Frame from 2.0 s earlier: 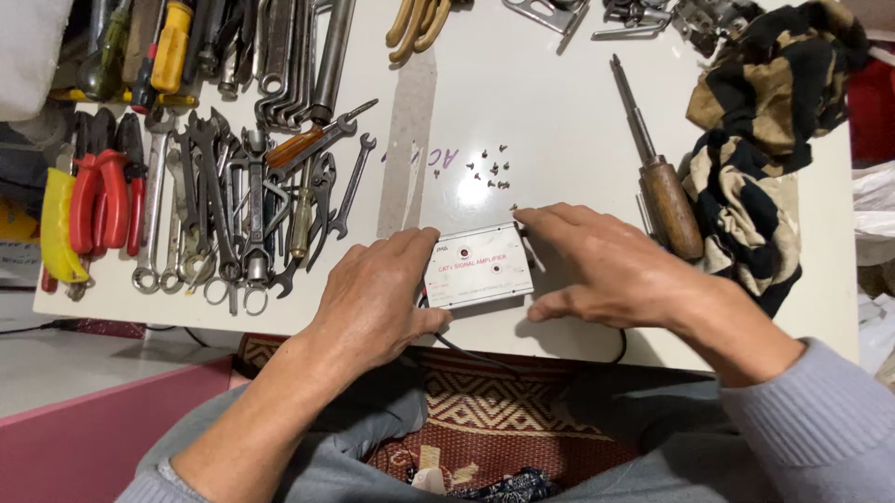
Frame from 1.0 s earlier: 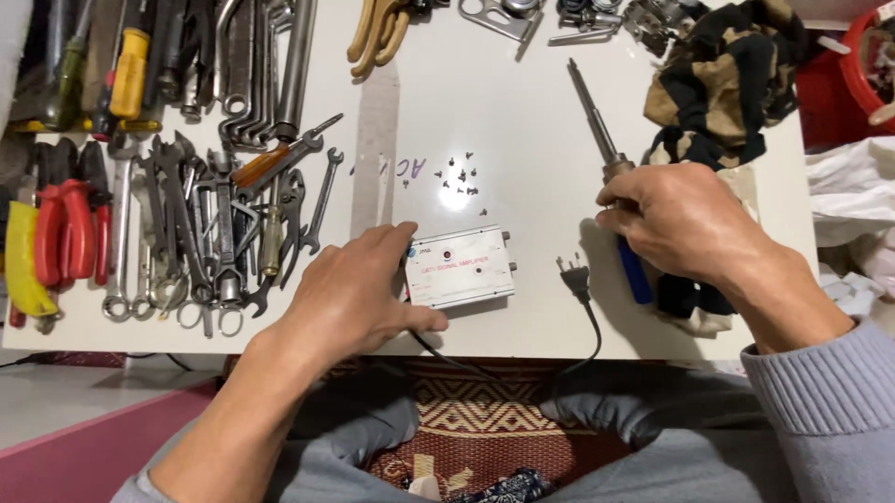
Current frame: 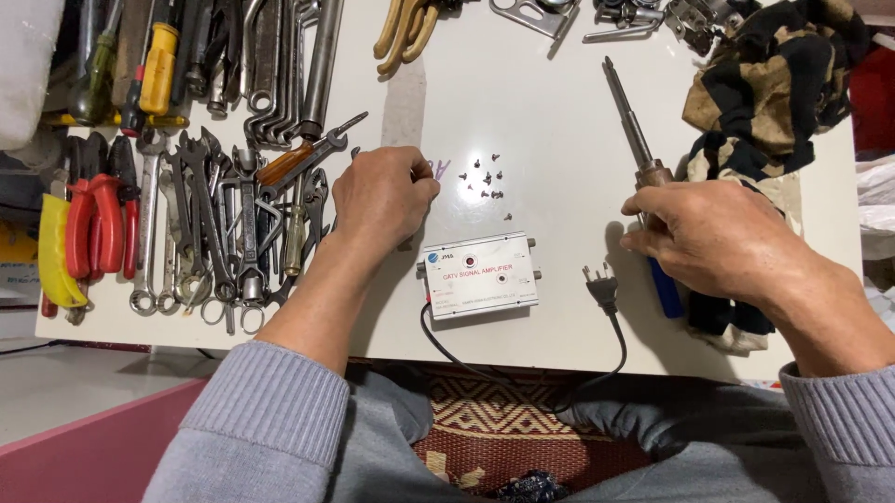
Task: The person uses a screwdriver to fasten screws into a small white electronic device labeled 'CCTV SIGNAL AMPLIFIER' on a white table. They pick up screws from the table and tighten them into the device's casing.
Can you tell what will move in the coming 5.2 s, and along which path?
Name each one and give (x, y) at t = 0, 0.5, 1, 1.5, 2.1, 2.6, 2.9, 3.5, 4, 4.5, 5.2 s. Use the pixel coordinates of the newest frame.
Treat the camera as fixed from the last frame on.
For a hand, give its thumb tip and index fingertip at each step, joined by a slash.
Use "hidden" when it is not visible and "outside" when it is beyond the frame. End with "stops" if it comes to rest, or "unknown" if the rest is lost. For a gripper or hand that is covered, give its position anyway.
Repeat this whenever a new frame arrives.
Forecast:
blue-handled screwdriver: (660, 275) (660, 275) (660, 275) (661, 264) (663, 225) (606, 222) (602, 223) (602, 225) (609, 214) (619, 187) (636, 187)
small metal screw: hidden hidden hidden hidden (495, 179) (501, 175) (503, 178) (502, 184) (503, 183) (509, 186) (516, 193)
left hand: (428, 184)/(427, 182) (421, 170)/(426, 180) (474, 171)/(473, 160) (503, 189)/(513, 180) (493, 182)/(498, 175) (493, 178)/(501, 168) (495, 184)/(501, 174) (497, 185)/(501, 175) (498, 187)/(500, 179) (503, 185)/(509, 182) (504, 192)/(515, 189)
right hand: (630, 236)/(629, 215) (663, 252)/(682, 245) (662, 223)/(667, 212) (656, 277)/(683, 275) (663, 243)/(687, 243) (617, 237)/(619, 224) (614, 240)/(615, 227) (613, 240)/(613, 227) (612, 228)/(616, 205) (629, 195)/(645, 169) (652, 176)/(670, 166)

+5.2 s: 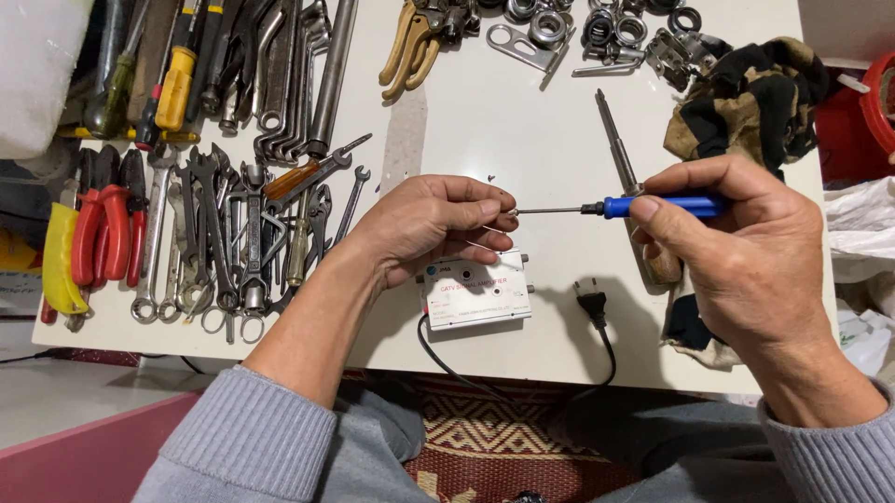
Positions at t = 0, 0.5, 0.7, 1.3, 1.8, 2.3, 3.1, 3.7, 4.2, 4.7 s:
blue-handled screwdriver: (621, 207) (602, 232) (589, 238) (575, 240) (563, 242) (534, 250) (517, 227) (517, 232) (521, 234) (575, 217)
small metal screw: (512, 212) (518, 245) (512, 250) (505, 253) stops
left hand: (501, 211)/(511, 209) (491, 249)/(490, 226) (476, 267)/(484, 237) (465, 270)/(477, 238) (463, 269)/(474, 240) (466, 273)/(470, 242) (468, 274)/(462, 236) (465, 273)/(458, 237) (465, 274)/(457, 237) (472, 255)/(477, 230)
right hand: (635, 198)/(651, 189) (606, 227)/(619, 215) (592, 235)/(602, 224) (576, 236)/(587, 230) (567, 238)/(574, 229) (537, 250)/(527, 230) (488, 231)/(507, 205) (498, 221)/(506, 200) (508, 232)/(507, 199) (569, 194)/(584, 181)

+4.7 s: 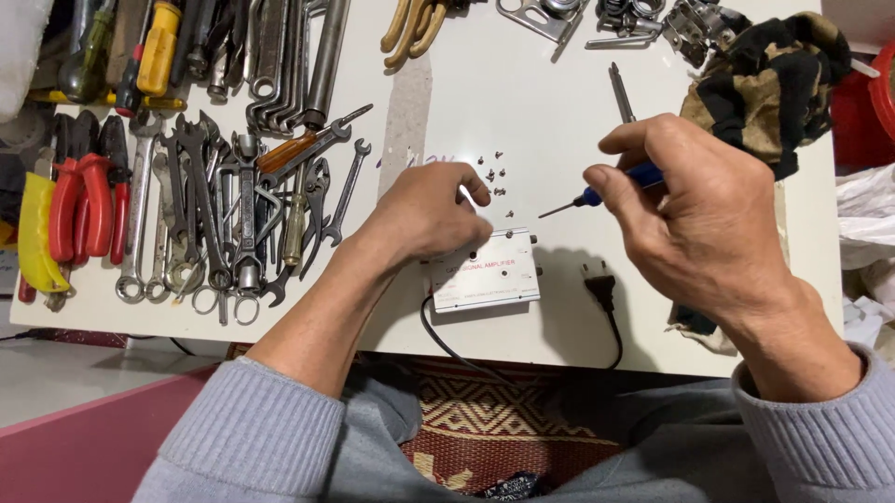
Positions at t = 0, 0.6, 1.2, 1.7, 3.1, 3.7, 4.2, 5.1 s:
blue-handled screwdriver: (598, 193) (627, 193) (622, 195) (639, 193) (620, 198) (611, 193) (614, 195) (622, 198)
small metal screw: (509, 214) hidden hidden (523, 211) (514, 196) (504, 182) (509, 179) (518, 201)
left hand: (482, 233)/(487, 208) (490, 208)/(506, 211) (487, 209)/(506, 216) (516, 213)/(516, 203) (509, 202)/(507, 191) (498, 182)/(501, 180) (500, 186)/(503, 172) (513, 206)/(516, 196)
right hand: (593, 167)/(611, 153) (622, 181)/(636, 156) (620, 190)/(629, 162) (652, 177)/(657, 147) (627, 217)/(628, 178) (617, 214)/(620, 172) (624, 199)/(621, 171) (637, 194)/(646, 163)

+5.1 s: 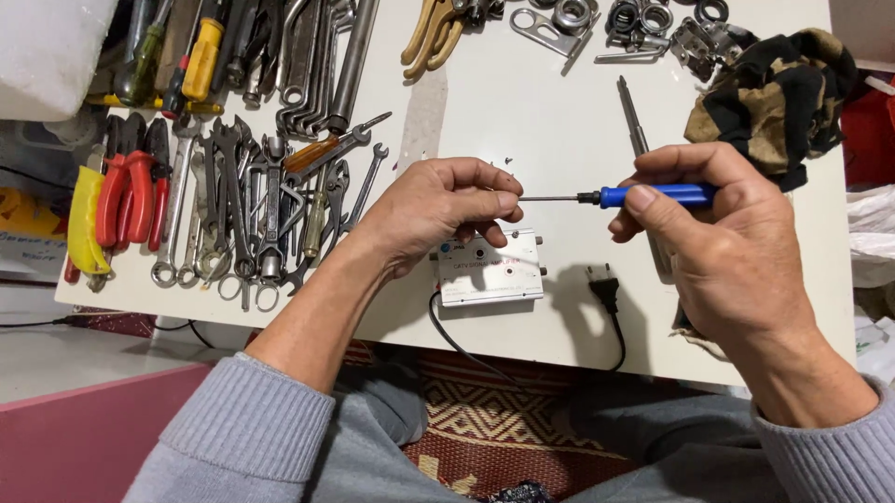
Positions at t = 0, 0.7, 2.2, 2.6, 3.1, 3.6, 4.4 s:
blue-handled screwdriver: (617, 197) (593, 218) (509, 233) (496, 235) (486, 239) (456, 220) (444, 230)
small metal screw: (519, 198) (502, 228) (464, 239) stops
left hand: (515, 203)/(518, 195) (459, 230)/(458, 190) (436, 256)/(430, 214) (435, 255)/(429, 213) (430, 256)/(429, 215) (423, 251)/(427, 214) (416, 249)/(419, 238)
right hand: (630, 193)/(640, 165) (601, 216)/(613, 189) (514, 232)/(513, 208) (499, 236)/(498, 213) (495, 242)/(485, 222) (435, 228)/(437, 208) (446, 238)/(430, 220)

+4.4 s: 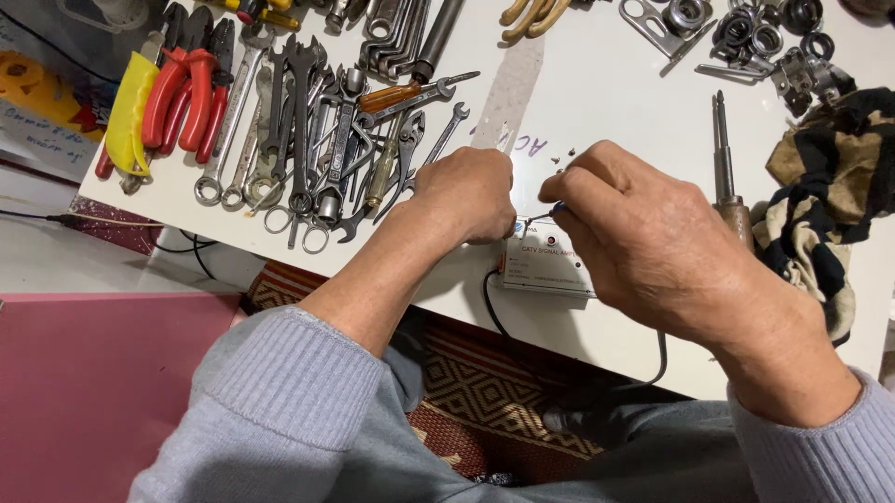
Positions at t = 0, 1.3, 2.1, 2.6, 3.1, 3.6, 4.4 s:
blue-handled screwdriver: (559, 208) (585, 194) (711, 183) (782, 225) (793, 228) (780, 222) (776, 229)
left hand: (491, 222)/(491, 211) (486, 218)/(489, 206) (503, 179)/(530, 159) (540, 178)/(550, 173) (555, 157)/(571, 164) (538, 162)/(557, 169) (548, 161)/(558, 156)
right hand: (559, 217)/(546, 194) (554, 198)/(571, 160) (726, 160)/(742, 149) (789, 205)/(805, 201) (794, 212)/(813, 208) (785, 223)/(799, 211) (775, 228)/(788, 217)

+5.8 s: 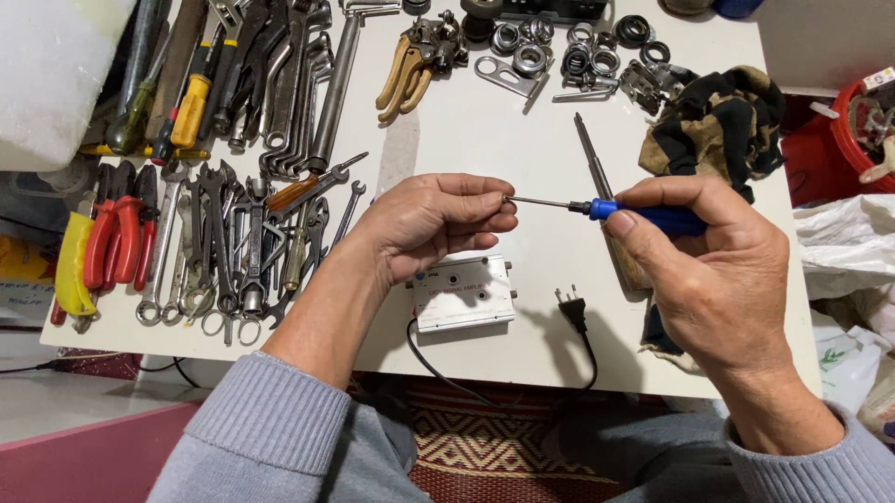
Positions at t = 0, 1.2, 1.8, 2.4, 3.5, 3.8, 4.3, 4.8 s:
blue-handled screwdriver: (607, 210) (600, 223) (586, 258) (551, 297) (493, 325) (488, 320) (498, 308) (509, 305)
small metal screw: (508, 198) (509, 226) (499, 276) (486, 322) (465, 327) (463, 329) (461, 328) (468, 325)
left hand: (501, 204)/(509, 194) (503, 230)/(506, 225) (465, 257)/(467, 222) (431, 305)/(408, 266) (426, 303)/(406, 270) stops
right hand: (610, 217)/(625, 196) (606, 227)/(627, 199) (589, 258)/(600, 230) (556, 299)/(555, 278) (498, 327)/(480, 306) (492, 327)/(471, 294) (494, 315)/(481, 281) (496, 302)/(523, 287)

